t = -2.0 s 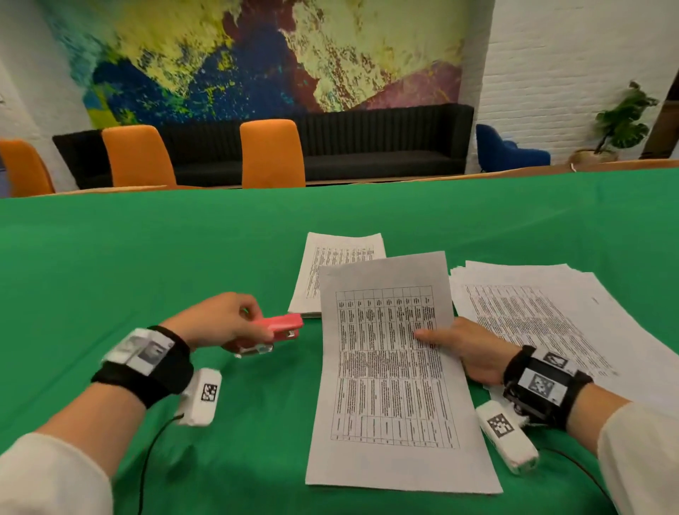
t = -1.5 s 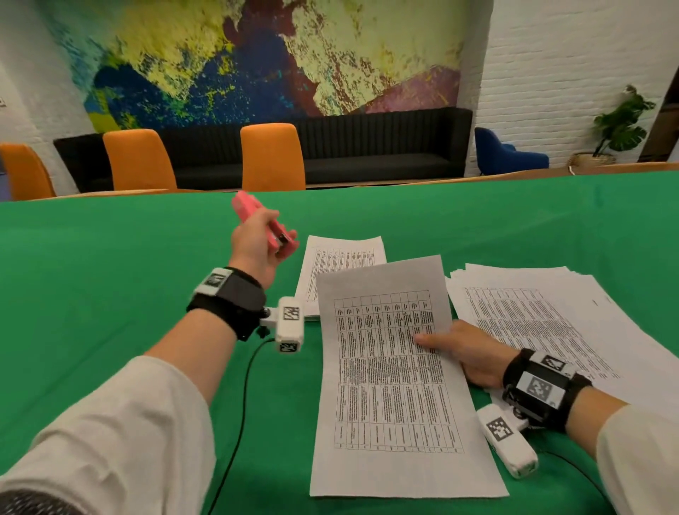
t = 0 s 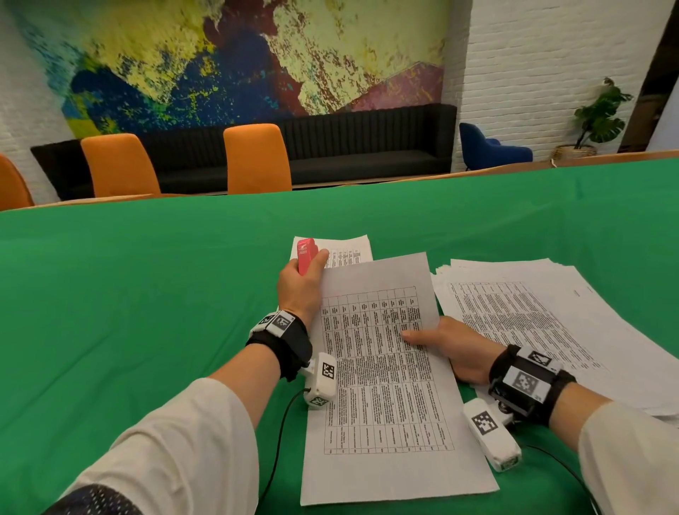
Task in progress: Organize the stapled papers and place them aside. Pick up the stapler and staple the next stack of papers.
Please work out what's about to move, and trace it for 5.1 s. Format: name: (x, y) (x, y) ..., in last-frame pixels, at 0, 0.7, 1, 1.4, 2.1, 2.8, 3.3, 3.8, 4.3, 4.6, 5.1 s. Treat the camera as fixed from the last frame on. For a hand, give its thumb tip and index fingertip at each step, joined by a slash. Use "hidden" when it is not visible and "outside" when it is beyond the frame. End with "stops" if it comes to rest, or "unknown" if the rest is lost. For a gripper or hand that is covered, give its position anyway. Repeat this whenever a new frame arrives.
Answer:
pink stapler: (307, 258) (256, 368) (252, 370) (248, 373) (248, 373) (248, 373) (248, 373) (248, 373) (252, 370) (281, 378) (279, 377)
set of printed sheets: (382, 377) (385, 370) (367, 319) (326, 238) (326, 275) stops
set of printed sheets: (530, 322) (530, 322) (530, 322) (530, 322) (530, 322) (530, 322) (530, 322) (530, 322) (510, 367) (508, 414) (515, 418)
left hand: (325, 250)/(322, 269) (269, 367)/(272, 360) (308, 319)/(311, 308) (288, 263)/(289, 253) (300, 303)/(281, 280) (286, 313)/(289, 295) (285, 322)/(292, 294) (293, 308)/(295, 286) (261, 371)/(274, 356) (280, 381)/(306, 356) (293, 373)/(282, 360)
right hand: (402, 334)/(394, 331) (408, 330)/(400, 330) (400, 288)/(387, 282) (368, 272)/(364, 269) (372, 298)/(373, 288) (362, 313)/(371, 295) (363, 315)/(369, 293) (366, 299)/(372, 284) (461, 372)/(445, 323) (449, 383)/(426, 340) (480, 362)/(482, 337)

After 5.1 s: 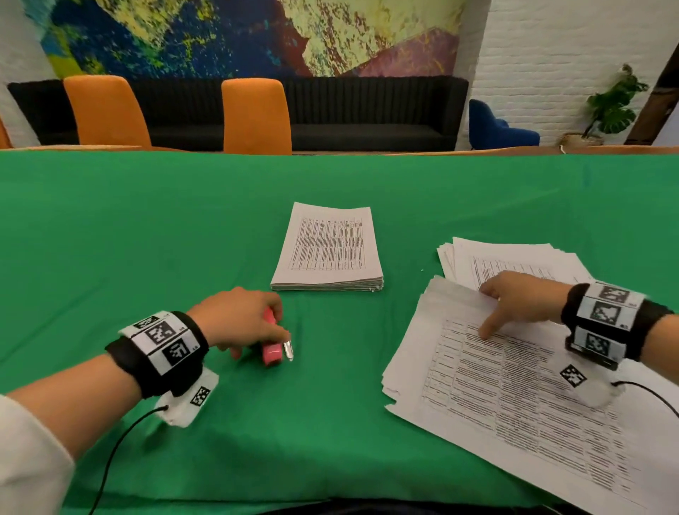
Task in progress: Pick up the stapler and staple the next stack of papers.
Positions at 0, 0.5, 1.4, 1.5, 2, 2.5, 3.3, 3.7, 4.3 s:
pink stapler: (274, 341) (258, 335) (374, 325) (376, 329) (376, 329) (377, 343) (351, 331) (338, 333) (343, 291)
set of printed sheets: (520, 395) (494, 408) (444, 414) (445, 415) (437, 416) stops
left hand: (290, 338)/(278, 325) (245, 345)/(255, 328) (365, 330)/(372, 314) (366, 331)/(375, 315) (367, 336)/(378, 320) (361, 345)/(381, 334) (346, 339)/(351, 318) (334, 344)/(334, 322) (359, 290)/(328, 286)
right hand: (477, 340)/(482, 315) (447, 332)/(439, 322) (387, 366)/(387, 298) (390, 365)/(391, 295) (397, 372)/(389, 295) (395, 372)/(380, 305) (397, 373)/(380, 307) (398, 371)/(380, 311) (352, 300)/(347, 312)

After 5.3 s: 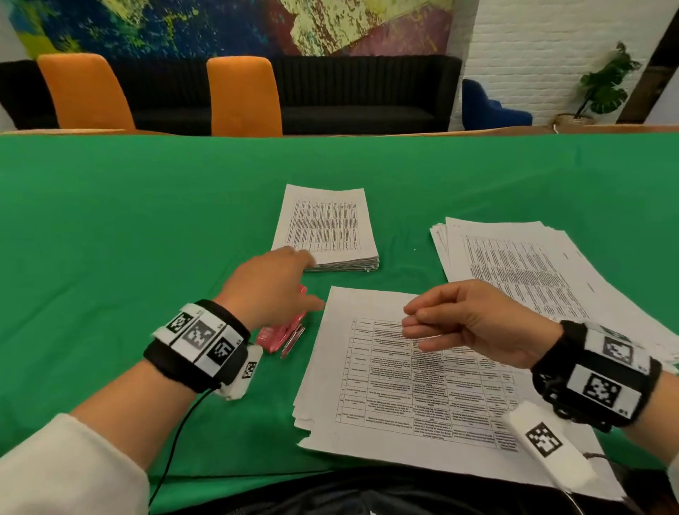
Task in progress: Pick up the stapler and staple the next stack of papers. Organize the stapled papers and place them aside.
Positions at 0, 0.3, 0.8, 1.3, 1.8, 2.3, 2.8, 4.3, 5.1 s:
pink stapler: (281, 329) (301, 305) stops
set of printed sheets: (426, 382) (431, 381) (434, 383) (438, 385) (439, 386) (439, 385) (463, 346) (380, 236) (385, 166)
left hand: (324, 302)/(314, 265) (360, 373)/(382, 328) (353, 375)/(402, 326) (355, 376)/(406, 329) (357, 374)/(403, 327) (359, 374)/(399, 324) (411, 313)/(394, 230) (312, 186)/(299, 163) (299, 109)/(286, 86)
right hand: (422, 319)/(410, 316) (475, 330)/(465, 327) outside/(667, 461) outside (611, 514)/(611, 513) (604, 442)/(593, 473) (584, 340)/(577, 357) (423, 188)/(421, 169) (447, 109)/(438, 99)

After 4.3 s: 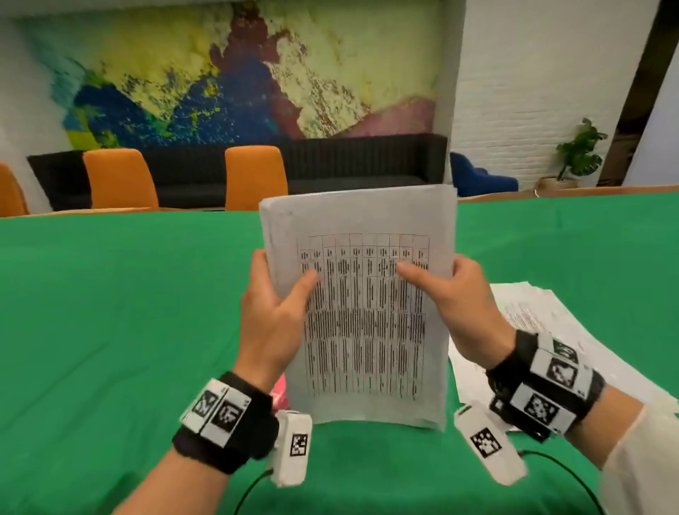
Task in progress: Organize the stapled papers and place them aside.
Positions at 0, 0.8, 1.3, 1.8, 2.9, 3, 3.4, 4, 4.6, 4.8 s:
set of printed sheets: (363, 310) (361, 259) (362, 271) (359, 297) (371, 301) (371, 304) (367, 301) (368, 297) (372, 303) (372, 303)
left hand: (311, 267)/(301, 250) (300, 213)/(290, 197) (301, 225)/(292, 207) (301, 252)/(297, 232) (313, 293)/(318, 277) (315, 304)/(320, 289) (301, 248)/(299, 235) (310, 268)/(321, 263) (317, 282)/(329, 277) (318, 286)/(332, 283)
right hand: (401, 265)/(400, 249) (412, 208)/(406, 200) (408, 216)/(404, 206) (401, 236)/(398, 226) (405, 273)/(404, 260) (407, 278)/(404, 266) (410, 255)/(406, 245) (407, 261)/(404, 248) (410, 270)/(404, 259) (407, 277)/(402, 267)

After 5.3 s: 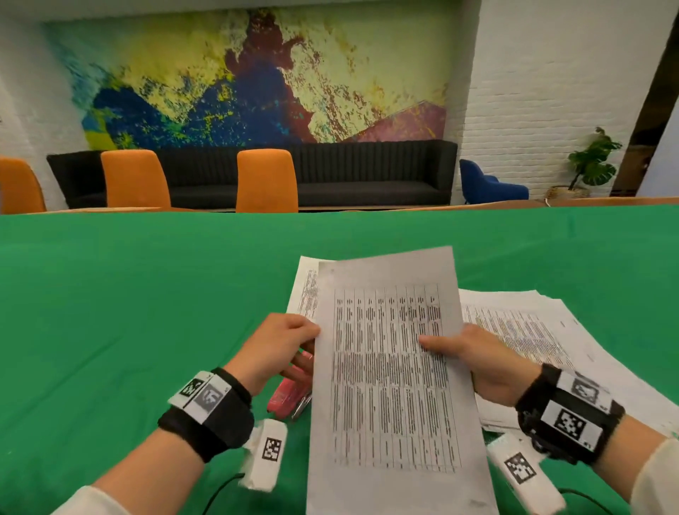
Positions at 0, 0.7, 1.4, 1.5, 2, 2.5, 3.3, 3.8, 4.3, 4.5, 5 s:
pink stapler: (290, 393) (296, 380) (300, 239) (321, 244) (330, 281) (330, 281) (338, 294) (347, 290) (257, 358) (235, 388) (253, 363)
set of printed sheets: (393, 377) (400, 398) (401, 400) (402, 400) (405, 403) (403, 403) (403, 402) (405, 404) (404, 402) (402, 401) (394, 332)
left hand: (319, 329)/(323, 341) (295, 391)/(285, 378) (316, 232)/(305, 231) (337, 231)/(326, 239) (341, 263)/(334, 280) (337, 265)/(330, 272) (348, 284)/(342, 294) (357, 281)/(347, 298) (267, 351)/(248, 355) (257, 368)/(232, 370) (330, 341)/(332, 333)
right hand: (423, 341)/(414, 334) (423, 365)/(416, 360) (425, 364)/(416, 360) (425, 365)/(416, 360) (423, 365)/(416, 361) (422, 365)/(415, 360) (423, 364)/(415, 360) (425, 362)/(416, 362) (424, 362)/(417, 360) (423, 361)/(417, 359) (424, 306)/(413, 304)

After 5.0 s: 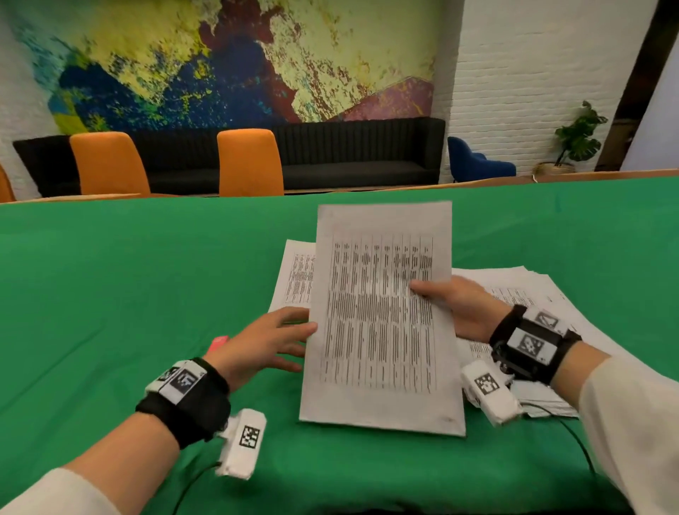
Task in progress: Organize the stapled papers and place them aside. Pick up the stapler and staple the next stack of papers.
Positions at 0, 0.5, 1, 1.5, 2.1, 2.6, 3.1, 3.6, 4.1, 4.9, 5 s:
pink stapler: (219, 345) (219, 345) (219, 345) (219, 345) (219, 345) (219, 345) (225, 374) (244, 368) (236, 369) (256, 374) (260, 383)
set of printed sheets: (382, 313) (323, 239) (317, 265) (320, 275) stops
set of printed sheets: (522, 295) (522, 295) (522, 295) (522, 295) (522, 295) (500, 337) (508, 384) (510, 385) (498, 339) (447, 361) (424, 380)
left hand: (316, 325)/(318, 317) (276, 276)/(279, 265) (271, 279)/(275, 281) (284, 326)/(282, 298) (281, 327)/(283, 301) (262, 316)/(237, 314) (232, 356)/(221, 338) (237, 377)/(250, 354) (237, 375)/(248, 354) (236, 359)/(262, 370) (237, 361)/(269, 376)
right hand: (412, 286)/(401, 284) (368, 271)/(366, 270) (358, 293)/(361, 288) (355, 310)/(365, 298) (356, 317)/(363, 303) (443, 326)/(469, 309) (470, 350)/(496, 311) (499, 322)/(497, 310) (501, 281)/(489, 275) (399, 294)/(393, 293) (373, 329)/(373, 326)

